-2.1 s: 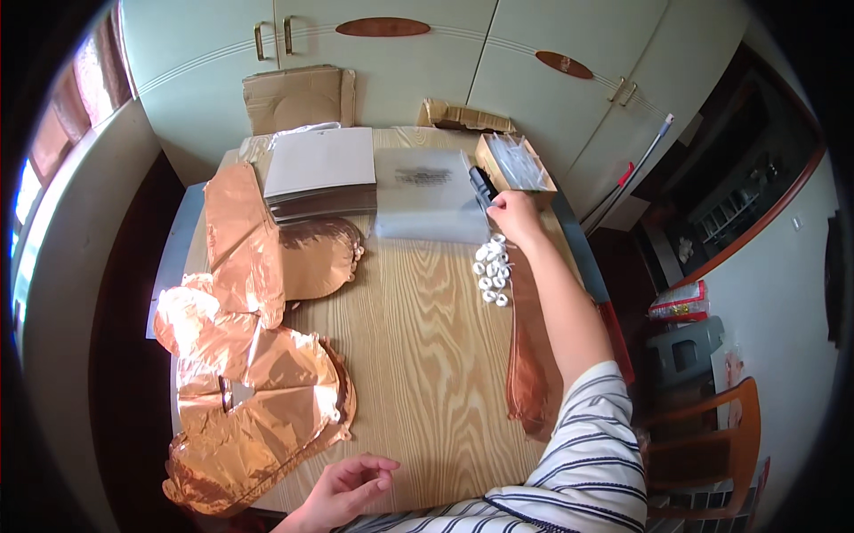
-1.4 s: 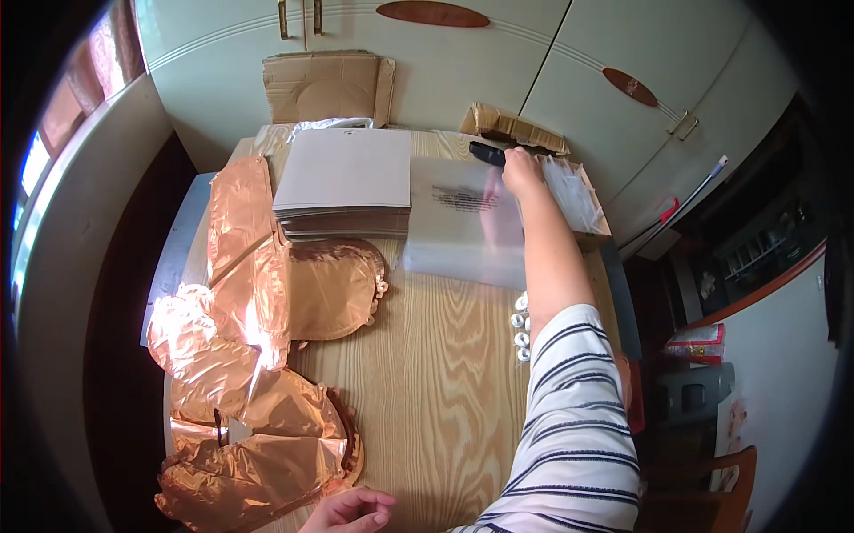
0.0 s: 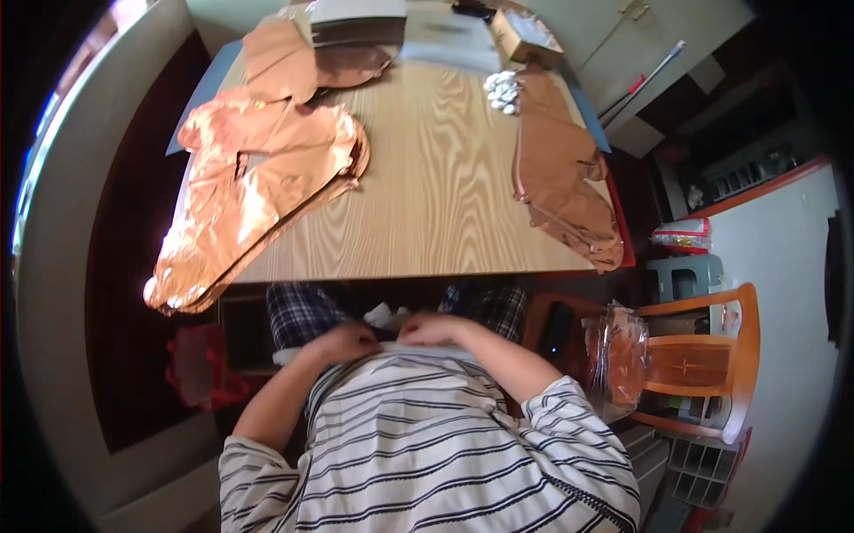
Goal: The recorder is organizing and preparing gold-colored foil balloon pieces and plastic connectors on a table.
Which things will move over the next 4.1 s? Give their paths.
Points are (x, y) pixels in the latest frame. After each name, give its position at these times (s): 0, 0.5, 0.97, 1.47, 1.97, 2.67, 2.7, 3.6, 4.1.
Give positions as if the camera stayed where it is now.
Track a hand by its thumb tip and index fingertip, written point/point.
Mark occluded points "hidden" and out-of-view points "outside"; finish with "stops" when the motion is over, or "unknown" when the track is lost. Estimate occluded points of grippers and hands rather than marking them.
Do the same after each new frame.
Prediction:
white ribbon: (386, 317) (386, 317) (374, 317) (380, 314) (368, 316) (397, 325) (371, 304) (359, 270) (420, 346)
left hand: (378, 348)/(373, 345) (371, 335)/(373, 333) (366, 322)/(368, 321) (365, 333)/(372, 327) (358, 289)/(372, 279) (367, 319)/(386, 307) (361, 315)/(378, 300) (349, 281)/(362, 268) (400, 359)/(417, 358)
right hand: (399, 342)/(402, 340) (422, 338)/(422, 335) (380, 323)/(380, 321) (378, 316)/(346, 322) (387, 361)/(395, 357) (396, 332)/(402, 326) (394, 319)/(402, 313) (397, 351)/(406, 347) (416, 286)/(421, 286)

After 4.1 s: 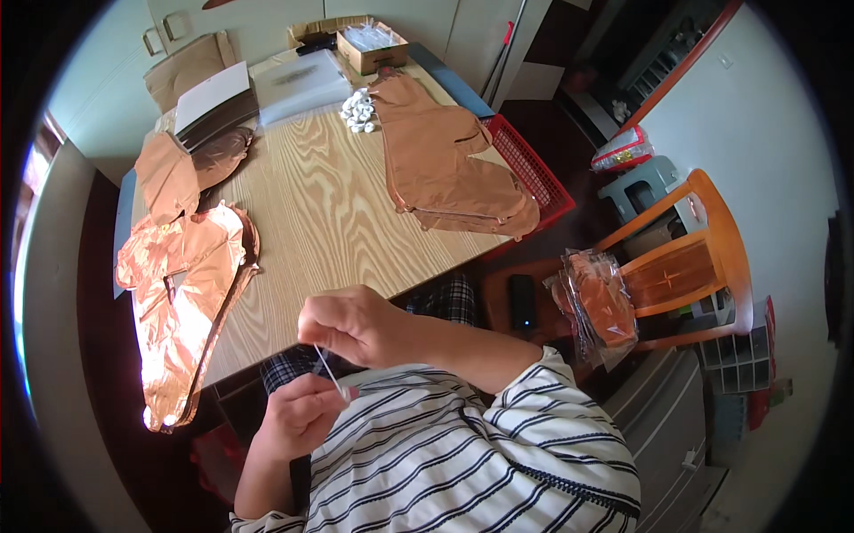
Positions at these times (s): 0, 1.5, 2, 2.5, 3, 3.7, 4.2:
white ribbon: (343, 392) (326, 371) (309, 364) (291, 358) (274, 351) (306, 347) (311, 353)
left hand: (339, 407)/(348, 401) (323, 382)/(328, 384) (287, 366)/(290, 361) (308, 378)/(314, 372) (276, 363)/(278, 352) (307, 353)/(312, 343) (304, 366)/(311, 353)
right hand: (305, 349)/(314, 345) (298, 354)/(308, 351) (306, 363)/(315, 356) (301, 370)/(312, 364) (307, 388)/(317, 380) (305, 356)/(318, 353) (315, 342)/(325, 338)

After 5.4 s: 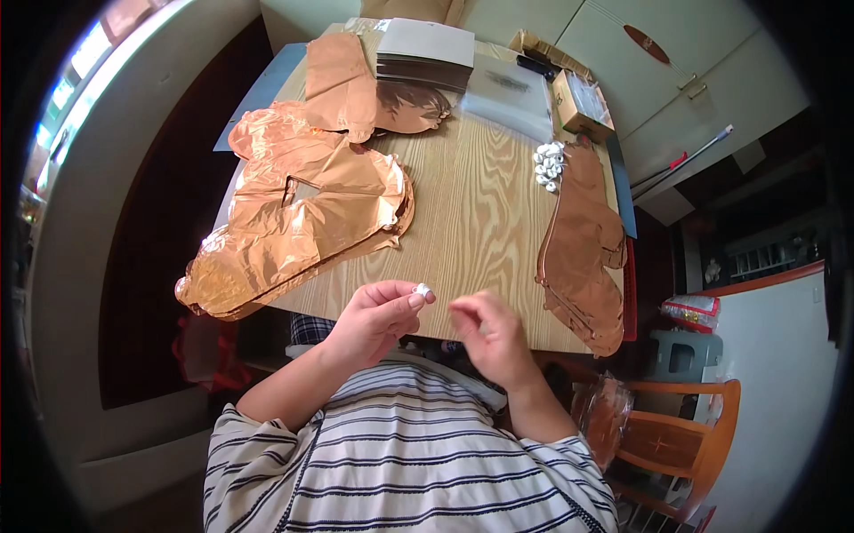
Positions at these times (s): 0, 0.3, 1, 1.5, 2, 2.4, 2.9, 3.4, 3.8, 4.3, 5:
white ribbon: (423, 292) (428, 290) (445, 336) (452, 330) (540, 185) hidden hidden hidden hidden hidden hidden
gold A-shaped foil balloon: (310, 213) (310, 213) (310, 213) (310, 213) (310, 213) (301, 221) (305, 225) (412, 205) (449, 239) (470, 238) (470, 238)
left hand: (416, 298)/(429, 297) (419, 294)/(433, 296) (432, 345)/(446, 344) (447, 313)/(453, 320) (400, 289)/(408, 291) (280, 281)/(275, 261) (299, 261)/(283, 259) (401, 260)/(410, 237) (368, 255)/(379, 218) (436, 246)/(450, 207) (553, 212)/(548, 204)
right hand: (455, 312)/(456, 307) (435, 307)/(438, 285) (448, 343)/(450, 330) (457, 332)/(471, 327) (542, 180)/(544, 183) (493, 214)/(502, 199) (375, 253)/(385, 263) (492, 220)/(502, 218) (513, 304)/(514, 265) (586, 231)/(589, 235) (585, 218)/(583, 223)

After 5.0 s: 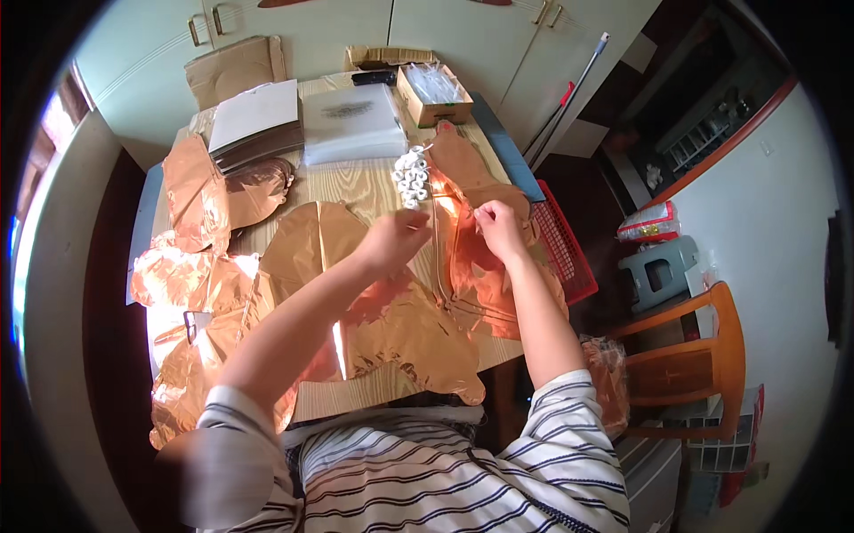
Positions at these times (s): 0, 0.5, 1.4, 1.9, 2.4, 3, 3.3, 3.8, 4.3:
gold A-shaped foil balloon: (350, 304) (350, 304) (350, 304) (350, 304) (350, 304) (269, 314) (265, 308) (260, 368) (260, 368)
rose-gold foil balloon: (478, 247) (481, 256) (463, 327) (324, 305) (345, 299) (352, 302) (351, 303) (333, 302) (333, 302)
left hand: (429, 229)/(424, 220) (497, 234)/(488, 234) (433, 280)/(496, 269) (290, 374)/(279, 339) (340, 398)/(339, 366) (313, 375)/(306, 336) (305, 353)/(300, 319) (286, 332)/(286, 294) (229, 257)/(226, 239)
right hand: (475, 211)/(477, 215) (492, 191)/(498, 203) (473, 170)/(469, 182) (283, 233)/(291, 235) (325, 245)/(330, 220) (333, 261)/(336, 229) (332, 263)/(333, 231) (341, 251)/(341, 221) (341, 257)/(345, 227)

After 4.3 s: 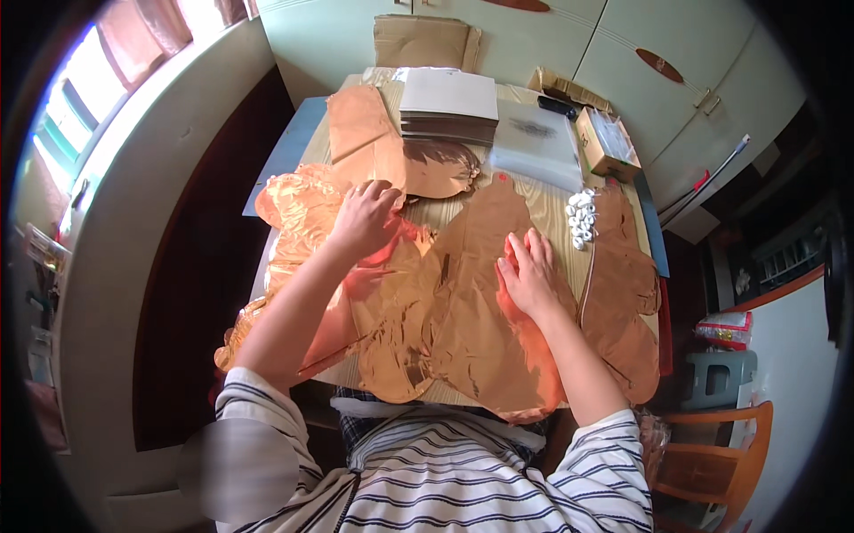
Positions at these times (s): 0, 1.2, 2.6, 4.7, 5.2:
folded rose-gold foil balloon: (366, 144) (375, 138) (375, 135) (415, 106) (511, 117)
left hand: (394, 217)/(399, 200) (394, 201)/(400, 195) (395, 187)/(391, 179) (383, 61)/(387, 53) (452, 375)/(471, 338)
right hand: (501, 262)/(513, 237) (441, 165)/(445, 169) (431, 175)/(433, 181) (375, 85)/(383, 62) (624, 95)/(622, 73)

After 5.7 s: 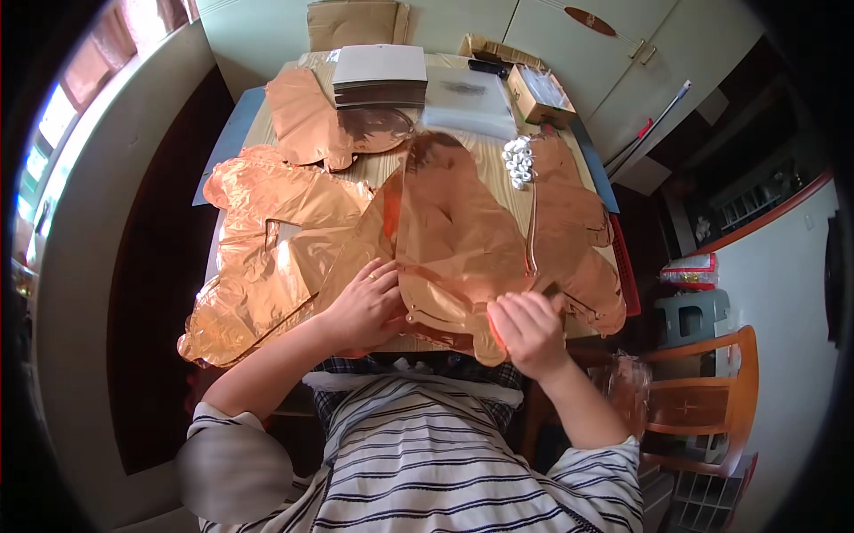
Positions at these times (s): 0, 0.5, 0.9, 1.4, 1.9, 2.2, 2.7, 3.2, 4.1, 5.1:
folded rose-gold foil balloon: (456, 247) (457, 244) (458, 247) (455, 250) (453, 252) (453, 251) (459, 253) (460, 250) (467, 271) (468, 257)
left hand: (407, 320)/(415, 285) (402, 281)/(402, 259) (406, 282)/(407, 259) (404, 333)/(419, 308) (408, 341)/(419, 314) (399, 337)/(408, 300) (439, 281)/(441, 255) (448, 265)/(446, 244) (447, 266)/(444, 246) (454, 294)/(468, 280)
right hand: (498, 320)/(498, 304) (487, 336)/(482, 319) (486, 341)/(483, 327) (490, 341)/(486, 323) (488, 341)/(483, 322) (478, 344)/(475, 326) (476, 349)/(474, 329) (475, 349)/(474, 329) (509, 349)/(491, 350) (502, 325)/(508, 326)

